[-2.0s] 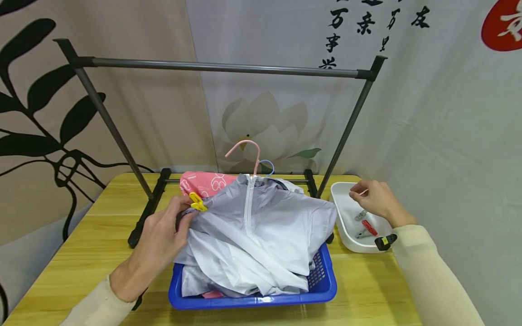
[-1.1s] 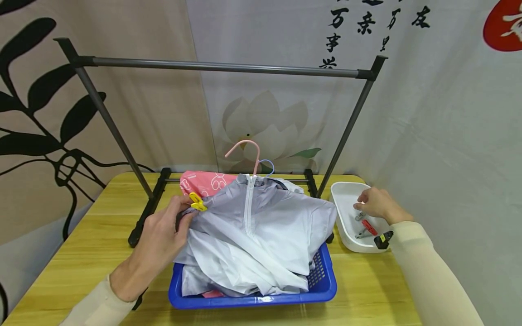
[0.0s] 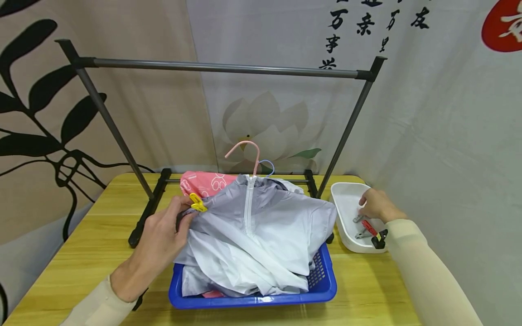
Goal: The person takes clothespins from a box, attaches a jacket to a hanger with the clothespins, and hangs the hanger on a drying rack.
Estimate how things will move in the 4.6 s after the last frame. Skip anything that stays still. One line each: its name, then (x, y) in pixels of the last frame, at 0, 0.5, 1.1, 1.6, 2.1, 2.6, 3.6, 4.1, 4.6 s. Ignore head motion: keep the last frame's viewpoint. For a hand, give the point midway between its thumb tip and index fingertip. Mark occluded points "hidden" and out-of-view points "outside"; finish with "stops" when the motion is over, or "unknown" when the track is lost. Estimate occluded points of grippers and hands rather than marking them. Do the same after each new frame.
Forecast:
gray clothespin: (359, 217) (359, 217) (356, 216) (355, 209) (352, 197) (348, 194) (342, 184) (336, 180) (325, 184)
right hand: (356, 209) (355, 210) (354, 207) (351, 205) (346, 196) (342, 191) (336, 180) (329, 180) (321, 183)

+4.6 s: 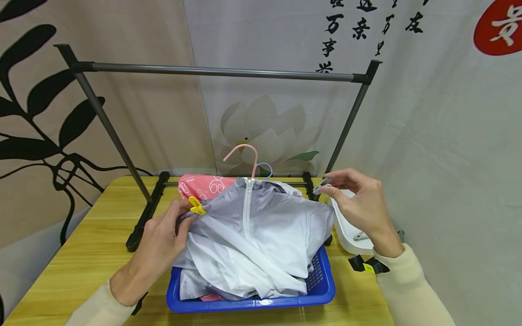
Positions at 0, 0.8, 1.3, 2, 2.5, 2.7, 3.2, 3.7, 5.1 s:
gray clothespin: (322, 186) (308, 193) (300, 195) (292, 193) stops
right hand: (319, 185) (309, 192) (301, 194) (292, 193) (291, 193) (291, 191) (288, 190) (288, 190) (296, 207)

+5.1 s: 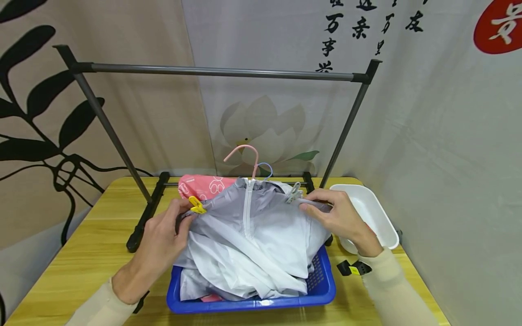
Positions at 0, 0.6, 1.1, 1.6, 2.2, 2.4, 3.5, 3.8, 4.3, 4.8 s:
lavender and white jacket on a pink hanger: (253, 239) (253, 238) (252, 237) (251, 231) (252, 227) (252, 227) (247, 226) (243, 225) (237, 223) (235, 221)
gray clothespin: (294, 193) (294, 193) (297, 190) (305, 184) (311, 180) (311, 180) (314, 179) (315, 177) stops
blue plastic basket: (252, 268) (252, 268) (252, 268) (252, 268) (251, 267) (251, 267) (239, 268) (226, 267) (209, 268) (200, 267)
pink printed garment on a blue hanger: (206, 187) (206, 187) (206, 187) (206, 187) (190, 181) (191, 180) (180, 182) (169, 185) (156, 186) (148, 187)
left hand: (188, 211) (189, 211) (185, 210) (158, 210) (174, 233) (176, 233) (166, 235) (155, 235) (140, 239) (129, 241)
right hand: (296, 207) (297, 207) (299, 205) (306, 199) (311, 195) (312, 196) (313, 195) (314, 194) stops

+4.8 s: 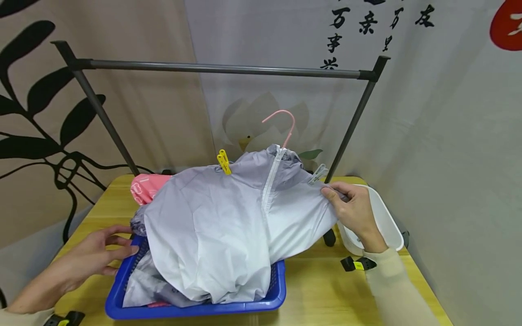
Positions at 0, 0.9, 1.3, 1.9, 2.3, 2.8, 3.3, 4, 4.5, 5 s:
lavender and white jacket on a pink hanger: (237, 222) (240, 218) (248, 211) (256, 212) (258, 212) (260, 205) (262, 206) (263, 211) (264, 215) (262, 218)
gray clothespin: (319, 174) (318, 169) (318, 167) (318, 169) (319, 169) (328, 165) (329, 166) (322, 172) (319, 174) (314, 176)
gray marbled garment: (139, 222) (149, 221) (156, 221) (156, 221) (163, 234) (177, 257) (176, 266) (173, 244) (178, 253) (183, 264)
left hand: (130, 240) (160, 214) (201, 226) (220, 228) (207, 228) (198, 203) (211, 213) (220, 253) (210, 248) (207, 237)
right hand: (317, 191) (317, 186) (317, 185) (316, 185) (318, 186) (324, 183) (325, 183) (321, 187) (319, 190) (315, 193)

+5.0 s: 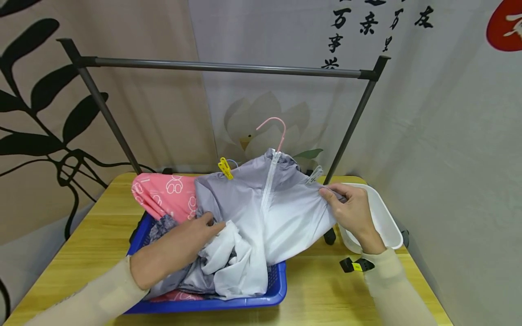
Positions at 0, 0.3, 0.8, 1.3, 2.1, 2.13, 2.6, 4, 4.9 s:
lavender and white jacket on a pink hanger: (263, 216) (264, 213) (272, 193) (277, 195) (275, 200) (276, 200) (275, 197) (301, 165) (309, 162)
gray clothespin: (315, 175) (318, 173) (328, 165) (329, 166) (322, 171) (322, 171) (321, 172) (345, 159) (352, 157)
gray marbled garment: (185, 261) (188, 264) (209, 251) (214, 260) (218, 253) (219, 253) (220, 257) (297, 210) (305, 220)
left hand: (209, 234) (212, 229) (213, 193) (246, 219) (243, 252) (243, 250) (242, 224) (270, 163) (298, 168)
right hand: (316, 191) (318, 189) (324, 183) (325, 183) (321, 188) (321, 188) (321, 188) (341, 177) (348, 173)

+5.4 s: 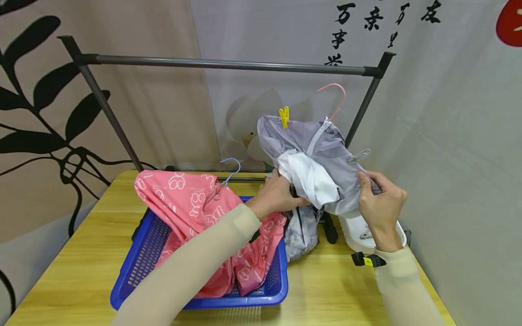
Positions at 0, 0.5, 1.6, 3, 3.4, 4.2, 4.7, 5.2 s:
lavender and white jacket on a pink hanger: (314, 163) (308, 166) (307, 166) (305, 166) (305, 166) (306, 164) (308, 159) (305, 150)
gray clothespin: (360, 156) (360, 155) (363, 156) (363, 156) (363, 158) (367, 152) (371, 146) (373, 131)
left hand: (299, 183) (278, 176) (264, 184) (205, 150) (178, 143) (116, 132) (121, 137) (121, 138)
right hand: (355, 173) (355, 172) (357, 173) (359, 175) (359, 176) (361, 171) (366, 163) (366, 150)

